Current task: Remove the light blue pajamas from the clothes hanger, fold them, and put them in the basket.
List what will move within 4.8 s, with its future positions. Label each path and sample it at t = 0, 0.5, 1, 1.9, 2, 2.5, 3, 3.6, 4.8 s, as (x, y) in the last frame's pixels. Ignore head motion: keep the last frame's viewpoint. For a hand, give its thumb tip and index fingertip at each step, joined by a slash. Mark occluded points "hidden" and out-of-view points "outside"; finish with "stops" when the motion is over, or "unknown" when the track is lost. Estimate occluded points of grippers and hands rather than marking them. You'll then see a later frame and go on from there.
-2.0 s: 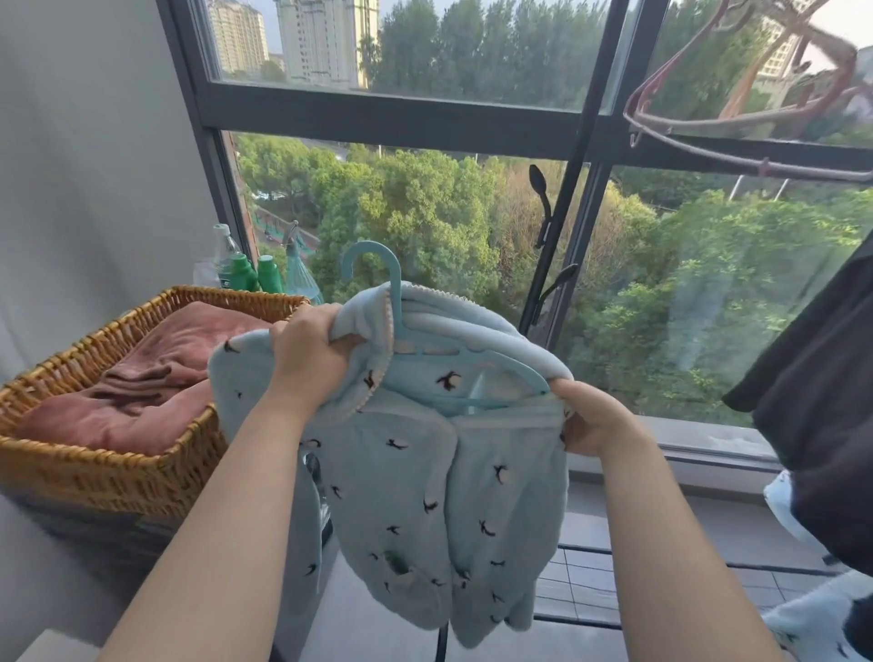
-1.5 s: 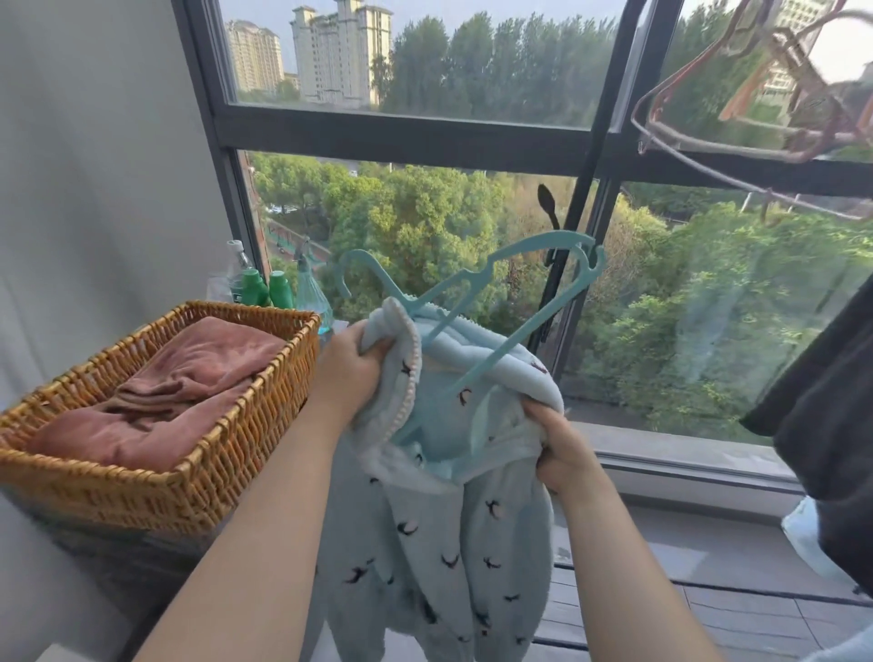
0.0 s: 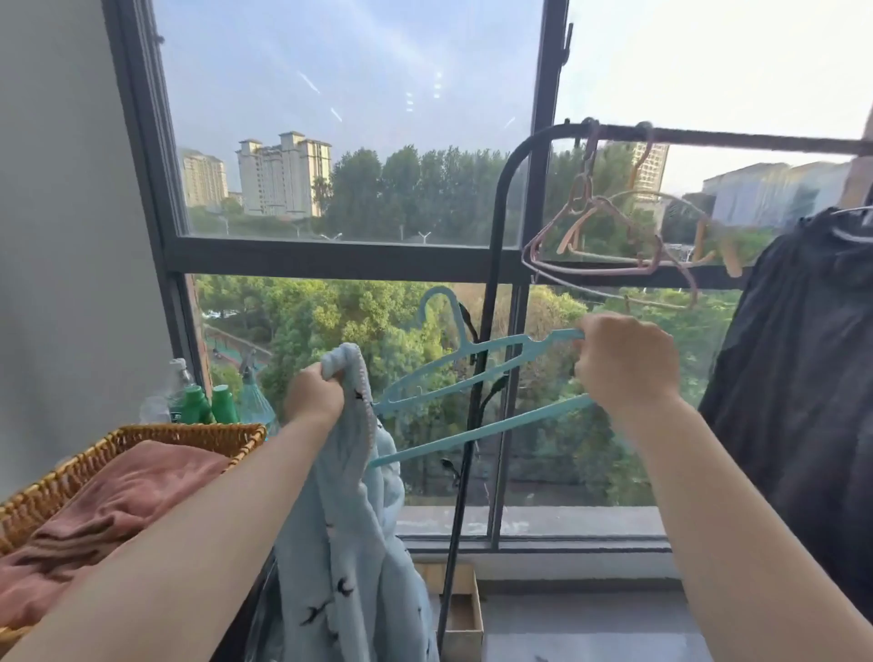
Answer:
light blue fleece pajama top: (348, 532) (373, 415) (394, 367) (426, 362) (425, 365) (406, 393) (338, 453) (190, 584) outside
teal plastic clothes hanger: (475, 375) (589, 285) (572, 148) (584, 158) (578, 180) (547, 192) (552, 203) (552, 203) hidden
left hand: (330, 373)/(336, 373) (354, 303)/(355, 294) (377, 255)/(390, 247) (424, 264)/(437, 258) (424, 264)/(436, 261) (414, 256)/(419, 258) (321, 288)/(327, 285) (188, 361)/(202, 344) outside
right hand: (595, 339)/(590, 341) (706, 216)/(690, 221) (701, 109)/(678, 118) (666, 123)/(643, 131) (648, 151)/(634, 157) (574, 218)/(567, 203) (394, 356)/(403, 358) (261, 444)/(257, 445) outside

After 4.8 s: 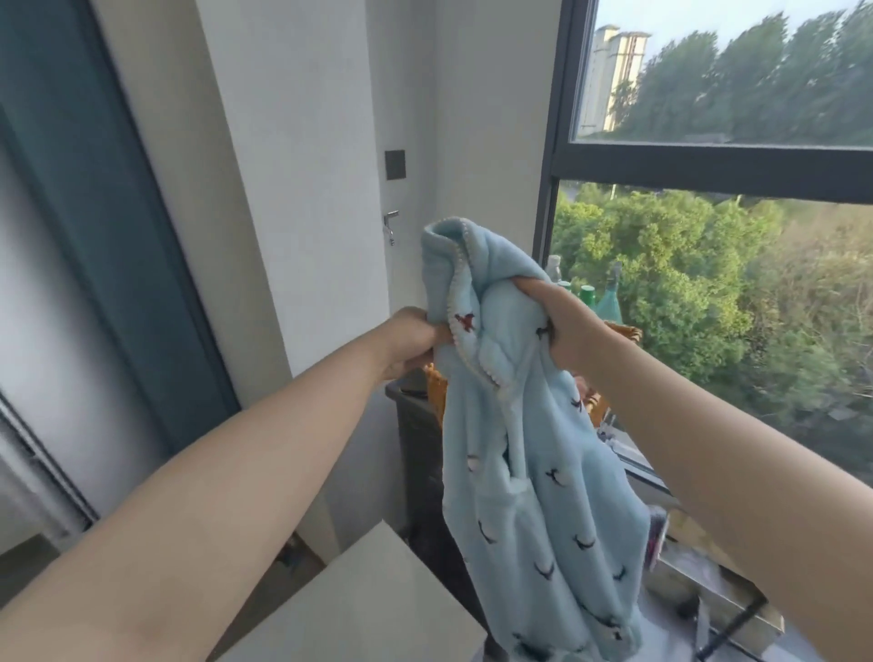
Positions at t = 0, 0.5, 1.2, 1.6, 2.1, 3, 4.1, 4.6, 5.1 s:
light blue fleece pajama top: (525, 457) (302, 499) (274, 489) (309, 565) (350, 599) outside outside outside outside
left hand: (468, 337)/(467, 336) (306, 379)/(310, 371) (218, 398)/(209, 398) (240, 426)/(234, 435) (331, 484)/(323, 487) (315, 639)/(315, 614) outside outside/(317, 637) (298, 645)/(284, 614)
right hand: (506, 280)/(498, 297) (360, 380)/(347, 363) (328, 392)/(375, 380) (337, 431)/(388, 425) (370, 484)/(392, 486) (416, 624)/(426, 580) outside (379, 613)/(371, 577) (342, 659)/(350, 613)

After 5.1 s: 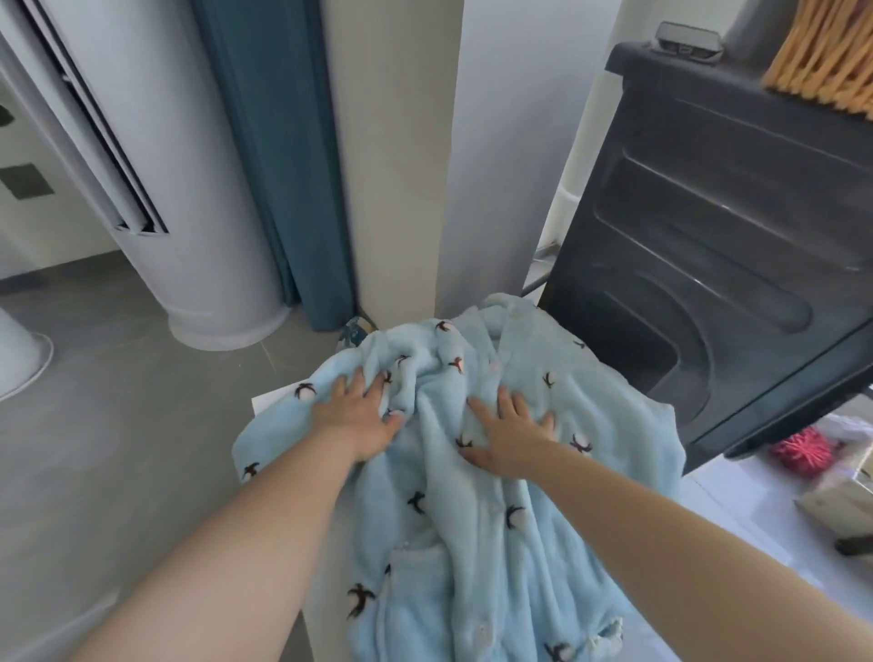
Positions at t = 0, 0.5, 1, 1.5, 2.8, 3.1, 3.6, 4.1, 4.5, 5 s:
light blue fleece pajama top: (471, 478) (462, 475) (487, 497) (518, 540) (535, 544) (541, 542) (591, 574) (593, 570) (589, 579) (535, 561)
left hand: (399, 407)/(381, 367) (377, 443)/(375, 425) (476, 575)/(480, 578) (496, 579)/(536, 536) (558, 553)/(549, 591) (525, 544)/(534, 527) (599, 458)/(627, 461) (607, 560)/(612, 497) (594, 550)/(624, 575) outside/(540, 609)
right hand: (460, 445)/(471, 395) (497, 438)/(489, 410) (541, 516)/(531, 498) (600, 621)/(556, 530) (619, 600)/(576, 564) (672, 635)/(617, 626) (562, 558)/(576, 527) (666, 493)/(657, 493) (682, 480)/(627, 484) (593, 601)/(580, 600)

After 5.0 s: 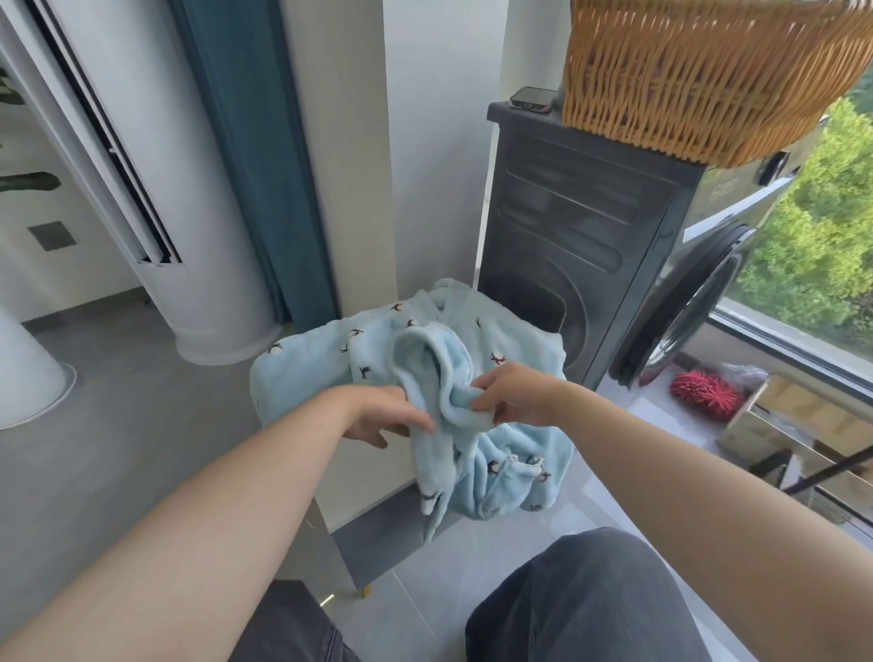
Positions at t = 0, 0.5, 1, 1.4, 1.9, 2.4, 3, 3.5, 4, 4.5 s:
left hand: (436, 436)/(444, 421) (319, 471)/(334, 469) (422, 421)/(385, 388) (359, 393)/(368, 398) (275, 387)/(279, 387) (267, 398)/(284, 408) (377, 390)/(401, 366) (401, 374)/(341, 369) (407, 378)/(345, 351) (312, 367)/(296, 353)
right hand: (472, 409)/(464, 409) (472, 432)/(470, 445) (504, 393)/(535, 373) (449, 376)/(450, 347) (376, 388)/(384, 363) (375, 389)/(384, 362) (491, 336)/(479, 343) (485, 328)/(496, 349) (528, 301)/(526, 310) (510, 331)/(509, 326)

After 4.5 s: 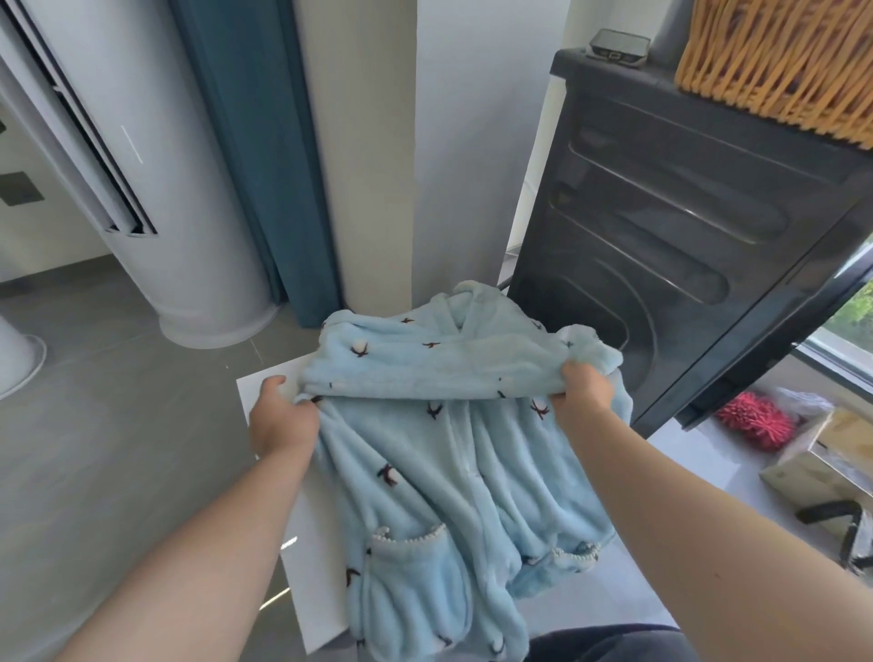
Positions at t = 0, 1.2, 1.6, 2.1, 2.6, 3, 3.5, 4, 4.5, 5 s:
light blue fleece pajama top: (457, 444) (451, 440) (445, 444) (444, 436) (459, 431) (483, 428) (497, 420) (503, 432) (576, 437) (490, 429)
left hand: (299, 402)/(279, 380) (482, 386)/(465, 351) (525, 424)/(525, 389) (523, 422)/(524, 393) (526, 415)/(544, 382) (612, 413)/(632, 366) (727, 433)/(725, 385) (766, 387)/(731, 349) (747, 218)/(763, 234) (473, 209)/(502, 215)
right hand: (563, 373)/(563, 368) (542, 399)/(547, 365) (605, 408)/(595, 426) (655, 462)/(659, 463) (774, 383)/(767, 394) (733, 366)/(733, 375) (806, 368)/(765, 362) (822, 343)/(806, 340) (736, 401)/(729, 363) (645, 321)/(632, 329)

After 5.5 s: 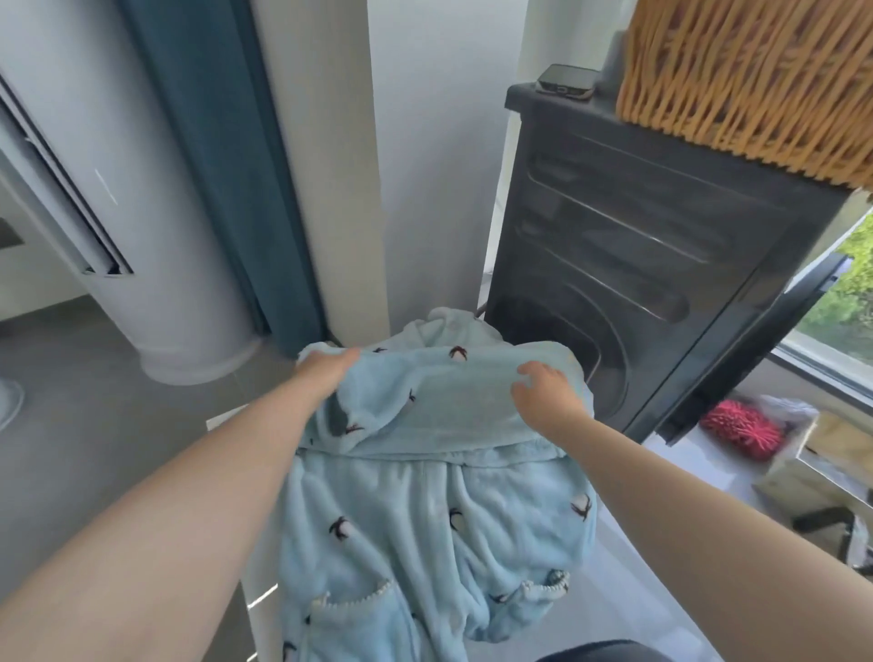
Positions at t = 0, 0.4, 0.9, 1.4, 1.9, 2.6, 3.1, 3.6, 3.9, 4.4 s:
light blue fleece pajama top: (436, 485) (429, 480) (437, 478) (435, 464) (441, 463) (439, 448) (438, 451) (441, 445) stops
left hand: (354, 350)/(340, 361) (321, 366)/(326, 352) (436, 399)/(434, 366) (425, 366)/(418, 380) (419, 371)/(415, 346) (418, 370)/(416, 348) (416, 371)/(414, 352) (384, 311)/(387, 320) (427, 306)/(397, 277) (382, 276)/(371, 297)
right hand: (517, 380)/(519, 365) (528, 400)/(518, 406) (469, 399)/(473, 368) (459, 378)/(471, 388) (449, 321)/(460, 311) (463, 312)/(465, 331) (460, 324)/(467, 320) (515, 313)/(497, 302) (537, 341)/(515, 345) (491, 340)/(496, 320)

